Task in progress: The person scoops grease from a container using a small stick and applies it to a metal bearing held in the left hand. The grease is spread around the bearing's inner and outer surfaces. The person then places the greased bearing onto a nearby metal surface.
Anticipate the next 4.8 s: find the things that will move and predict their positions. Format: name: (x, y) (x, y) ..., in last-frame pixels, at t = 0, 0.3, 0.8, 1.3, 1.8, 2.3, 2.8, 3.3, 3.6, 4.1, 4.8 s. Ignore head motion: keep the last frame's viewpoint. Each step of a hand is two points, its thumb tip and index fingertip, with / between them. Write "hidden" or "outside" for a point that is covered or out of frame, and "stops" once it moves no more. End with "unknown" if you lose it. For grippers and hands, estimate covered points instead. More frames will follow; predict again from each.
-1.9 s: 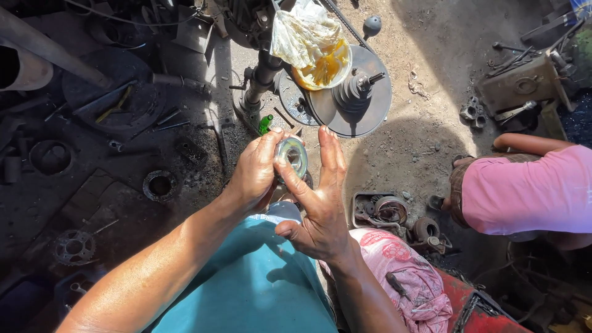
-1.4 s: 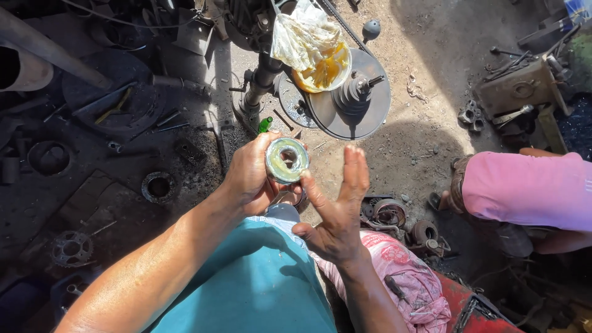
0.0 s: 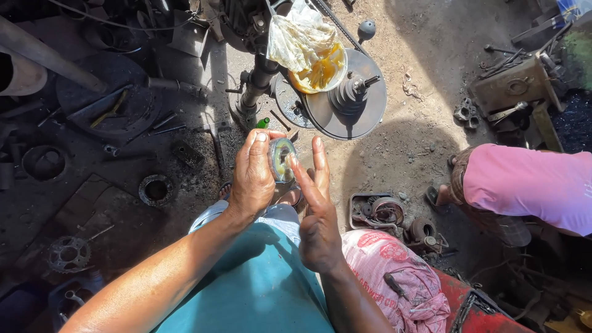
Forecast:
greased metal bearing: (282, 160) (281, 156) (283, 159) (275, 154) (276, 177) (286, 188) (299, 178) (302, 169) (298, 162) (296, 166) (290, 151)
left hand: (262, 139)/(284, 141) (259, 134)/(281, 139) (262, 136)/(286, 139) (249, 141)/(272, 133) (270, 127)/(292, 171) (279, 126)/(298, 176) (298, 184)/(292, 175) (307, 175)/(302, 165) (305, 157)/(303, 155) (308, 164)/(303, 158) (300, 150)/(298, 145)
right hand: (313, 231)/(291, 157) (255, 250)/(281, 171) (279, 229)/(298, 144) (255, 250)/(261, 155) (300, 187)/(307, 152) (301, 185)/(297, 158) (312, 177)/(318, 148) (316, 172)/(329, 149) (311, 175)/(329, 159) (312, 172)/(331, 157) (297, 177)/(313, 150)

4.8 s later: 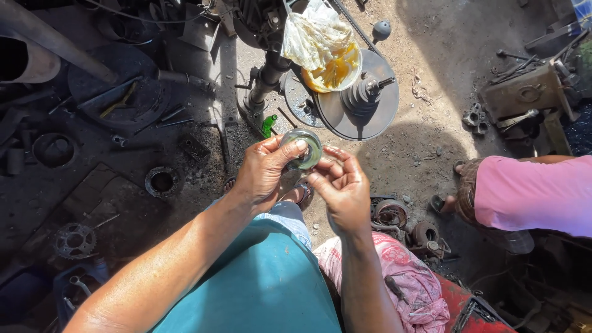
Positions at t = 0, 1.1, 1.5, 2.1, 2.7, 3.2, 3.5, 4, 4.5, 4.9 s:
greased metal bearing: (302, 149) (285, 155) (287, 154) (285, 155) (288, 154) (288, 152) (292, 157) (296, 148) (295, 158) (295, 160)
left hand: (312, 148)/(310, 143) (299, 151)/(292, 151) (307, 146)/(300, 146) (300, 146)/(294, 147) (304, 147)/(295, 146) (308, 147)/(300, 144) (308, 151)/(300, 150) (311, 142)/(305, 142) (313, 154)/(307, 155) (313, 157)/(308, 155)
right hand: (306, 176)/(324, 149) (298, 183)/(309, 154) (304, 163)/(316, 140) (293, 187)/(304, 162) (310, 163)/(316, 145) (308, 158)/(315, 141) (310, 159)/(319, 140) (307, 169)/(319, 149) (303, 188)/(312, 168) (311, 166)/(321, 146)

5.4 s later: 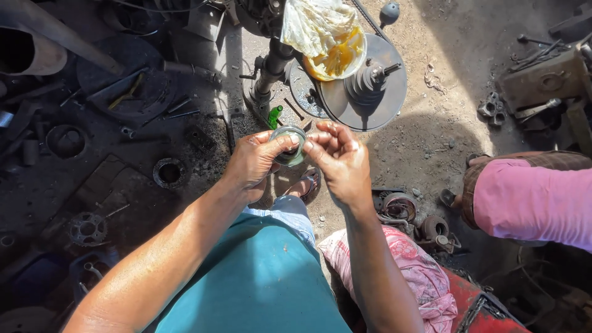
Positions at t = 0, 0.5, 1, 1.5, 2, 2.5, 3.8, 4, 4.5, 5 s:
greased metal bearing: (289, 145) (282, 138) (287, 139) (287, 150) (283, 120) (289, 126) (288, 133) (279, 123) (282, 130) (294, 142)
left hand: (308, 143)/(303, 140) (301, 133)/(294, 132) (303, 133)/(297, 132) (302, 148)/(296, 145) (292, 115)/(286, 117) (305, 122)/(299, 123) (308, 126)/(301, 128) (295, 118)/(289, 119) (300, 126)/(294, 125) (313, 141)/(305, 140)
right hand: (305, 145)/(316, 126) (300, 130)/(310, 110) (297, 123)/(306, 104) (298, 138)/(309, 121) (271, 170)/(282, 151) (297, 114)/(306, 93) (304, 127)/(314, 106) (301, 147)/(304, 130) (285, 157)/(292, 142) (300, 128)/(308, 103)

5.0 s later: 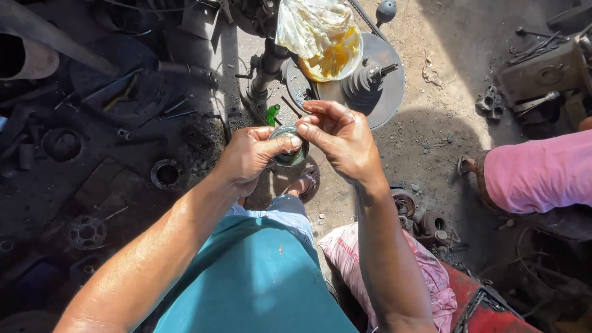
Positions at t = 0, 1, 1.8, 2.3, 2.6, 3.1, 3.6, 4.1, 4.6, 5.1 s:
greased metal bearing: (289, 146) (285, 139) (292, 147) (293, 140) (285, 132) (293, 144) (288, 130) (281, 125) stops
left hand: (307, 145)/(300, 144) (310, 138)/(302, 139) (311, 146)/(301, 148) (313, 142)/(304, 140) (304, 129)/(297, 130) (313, 145)/(303, 141) (310, 132)/(302, 129) (297, 124)/(290, 120) (299, 145)/(290, 129) (294, 141)/(289, 126)
right hand: (295, 131)/(302, 106) (311, 137)/(314, 120) (299, 131)/(302, 106) (309, 124)/(312, 104) (294, 170)/(299, 146) (292, 128)/(294, 107) (315, 138)/(317, 117) (271, 192)/(277, 161) (299, 132)/(290, 122) (310, 138)/(306, 123)

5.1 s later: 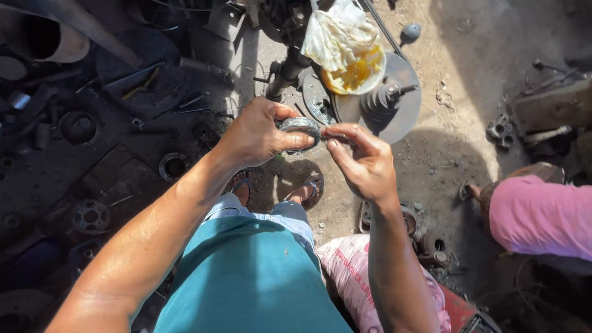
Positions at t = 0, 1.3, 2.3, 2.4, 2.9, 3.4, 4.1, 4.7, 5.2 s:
greased metal bearing: (300, 132) (293, 121) (293, 127) (295, 134) (287, 126) (296, 127) (299, 132) (309, 146) (307, 157)
left hand: (314, 144)/(309, 129) (307, 131)/(300, 118) (311, 134)/(304, 124) (312, 138)/(304, 130) (302, 126)/(295, 119) (316, 129)/(306, 124) (313, 132)/(304, 127) (301, 120)/(302, 142) (305, 151)/(304, 152)
right hand: (328, 143)/(326, 128) (312, 152)/(309, 143) (307, 166)/(304, 158) (322, 143)/(317, 133) (308, 159)/(304, 153) (299, 154)/(300, 151) (312, 152)/(309, 145) (327, 148)/(325, 142) (322, 160)/(324, 148)

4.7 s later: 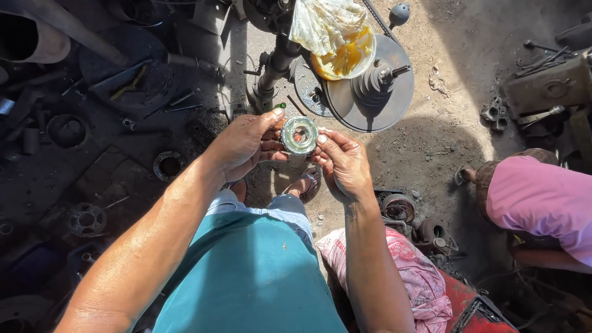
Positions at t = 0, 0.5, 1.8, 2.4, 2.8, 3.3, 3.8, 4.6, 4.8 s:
greased metal bearing: (299, 135) (298, 146) (312, 168) (311, 159) (303, 162) (319, 154) (304, 173) (309, 181) (317, 171)
left hand: (289, 108)/(291, 131) (295, 140)/(294, 141) (292, 147)/(292, 149) (296, 151)/(284, 118) (295, 154)/(292, 147) (311, 155)/(306, 155) (302, 174)/(294, 166) (306, 175)/(302, 171) (309, 174)/(311, 169)
right hand: (318, 137)/(316, 131) (313, 149)/(315, 137) (322, 164)/(323, 154) (320, 160)/(320, 151) (315, 161)/(314, 152) (331, 155)/(332, 147) (314, 173)/(314, 162) (317, 178)/(317, 167) (325, 171)/(326, 160)

